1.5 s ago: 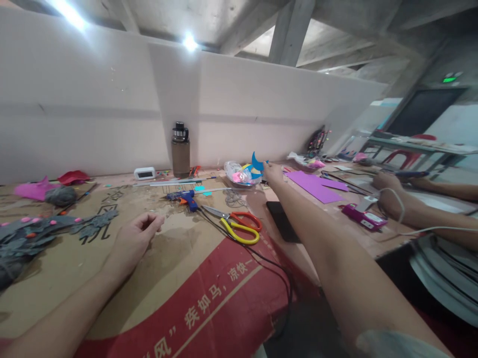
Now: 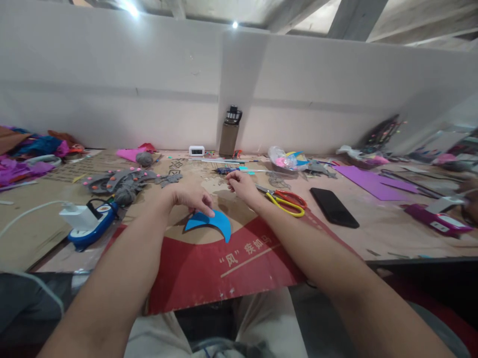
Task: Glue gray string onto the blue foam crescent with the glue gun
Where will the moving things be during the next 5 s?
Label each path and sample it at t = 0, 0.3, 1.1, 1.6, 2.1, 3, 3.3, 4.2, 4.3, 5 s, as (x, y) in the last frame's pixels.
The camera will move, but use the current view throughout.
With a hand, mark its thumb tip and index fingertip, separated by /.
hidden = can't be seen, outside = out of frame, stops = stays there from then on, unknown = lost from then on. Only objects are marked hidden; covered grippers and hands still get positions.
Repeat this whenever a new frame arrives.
left hand: (209, 217)/(210, 214) (212, 192)/(207, 198) (193, 158)/(195, 166) (198, 166)/(198, 170) (214, 167)/(212, 170) (208, 165)/(208, 166) (223, 168)/(221, 170) (220, 160)/(220, 170) (220, 162)/(221, 168) (223, 180)/(225, 181)
right hand: (230, 181)/(227, 179) (224, 181)/(220, 180) (204, 186)/(203, 185) (207, 168)/(205, 171) (216, 169)/(215, 173) (209, 197)/(206, 199) (220, 167)/(222, 171) (224, 162)/(217, 168) (224, 163)/(218, 169) (223, 180)/(213, 170)

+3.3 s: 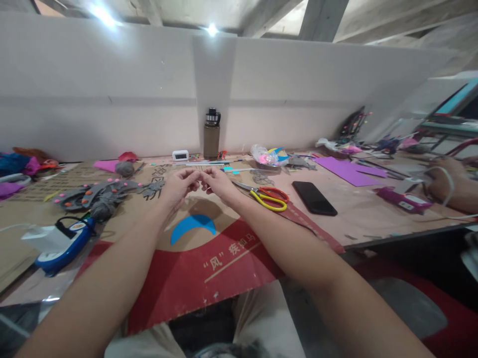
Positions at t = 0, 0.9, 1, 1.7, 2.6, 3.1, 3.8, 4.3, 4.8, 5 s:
left hand: (201, 173)/(200, 175) (197, 165)/(198, 175) (198, 167)/(199, 173) (205, 185)/(207, 185) (198, 175)/(201, 182) (203, 173)/(201, 173) (192, 161)/(191, 176) (202, 175)/(200, 178) (202, 178)/(197, 184) (203, 176)/(199, 183)
right hand: (200, 172)/(202, 176) (203, 166)/(197, 173) (203, 167)/(198, 174) (204, 184)/(193, 175) (199, 174)/(192, 176) (201, 170)/(196, 173) (200, 171)/(190, 176) (199, 176)/(194, 175) (199, 178)/(198, 166) (197, 177)/(196, 170)

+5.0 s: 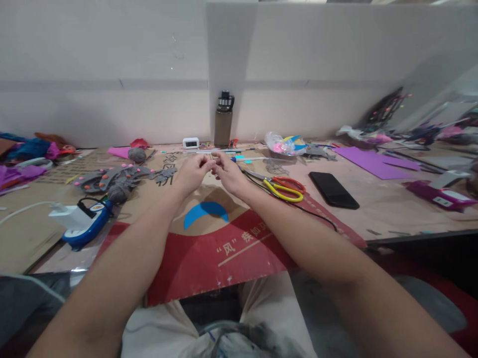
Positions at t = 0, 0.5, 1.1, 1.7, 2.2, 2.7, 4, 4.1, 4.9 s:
blue foam crescent: (205, 209) (205, 209) (204, 205) (210, 161) (208, 157) (203, 164) hidden hidden (204, 186)
ball of gray string: (117, 195) (117, 195) (117, 195) (117, 195) (117, 195) (117, 195) (117, 195) (109, 189) (172, 157)
left hand: (216, 161)/(211, 168) (189, 149)/(193, 153) (204, 159)/(208, 170) (204, 160)/(205, 164) (200, 159)/(199, 162) (198, 157)/(202, 163) (200, 167)/(203, 167) (201, 167)/(203, 169) unknown
right hand: (209, 163)/(207, 155) (205, 177)/(204, 179) (207, 206)/(208, 203) (212, 165)/(214, 167) (222, 153)/(219, 163) (216, 169)/(219, 171) (108, 196)/(108, 188) (113, 205)/(106, 193) (161, 164)/(167, 152)

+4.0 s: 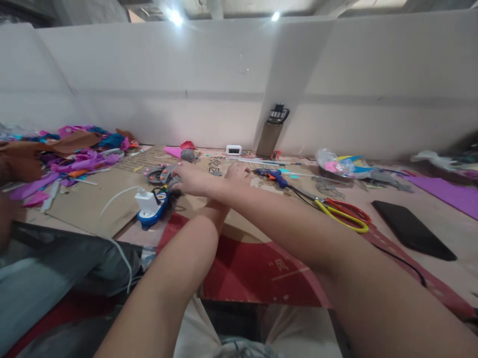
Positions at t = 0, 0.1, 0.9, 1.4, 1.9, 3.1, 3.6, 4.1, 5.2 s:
ball of gray string: (171, 183) (168, 179) (230, 160) (262, 165) (259, 167) (205, 153) (205, 153) (211, 150) (257, 162)
right hand: (175, 186)/(174, 179) (174, 194)/(169, 182) (228, 166)/(234, 155) (267, 173)/(274, 161) (274, 171)/(271, 167) (278, 192)/(267, 192) (314, 339)/outside outside (274, 167)/(269, 162)

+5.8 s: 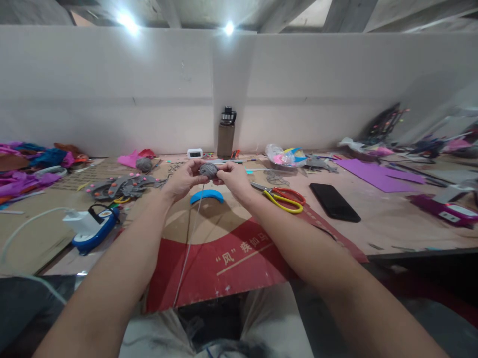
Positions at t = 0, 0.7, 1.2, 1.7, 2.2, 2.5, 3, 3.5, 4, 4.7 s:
ball of gray string: (208, 171) (182, 151) (151, 163) (155, 166) (186, 161) (200, 171) (163, 177) (183, 182) (180, 163) (204, 168)
left hand: (208, 179)/(208, 164) (185, 152)/(179, 147) (152, 159)/(156, 155) (153, 156)/(156, 161) (180, 147)/(193, 156) (202, 158)/(209, 167) (159, 168)/(179, 179) (187, 182)/(196, 182) (179, 146)/(187, 159) (206, 158)/(208, 162)
right hand: (217, 174)/(215, 170) (181, 195)/(180, 202) (233, 117)/(206, 125) (258, 35)/(241, 54) (201, 167)/(200, 175) (211, 164)/(208, 171) (201, 210)/(196, 206) (198, 208)/(185, 200) (202, 236)/(192, 248) (208, 171)/(209, 166)

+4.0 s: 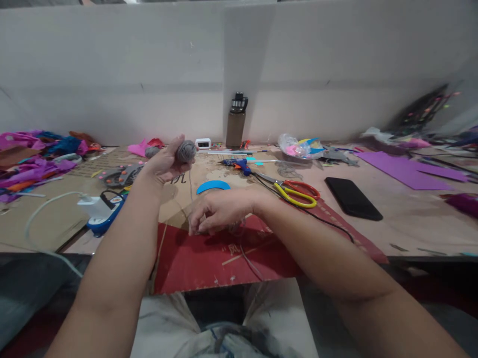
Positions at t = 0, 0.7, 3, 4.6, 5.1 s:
ball of gray string: (186, 151) (211, 157) (168, 214) stops
left hand: (185, 133)/(193, 147) (213, 145)/(216, 150) unknown
right hand: (207, 225)/(197, 237) (215, 160)/(216, 155) (215, 169)/(215, 174) (249, 168)/(251, 174) (223, 158)/(227, 163)

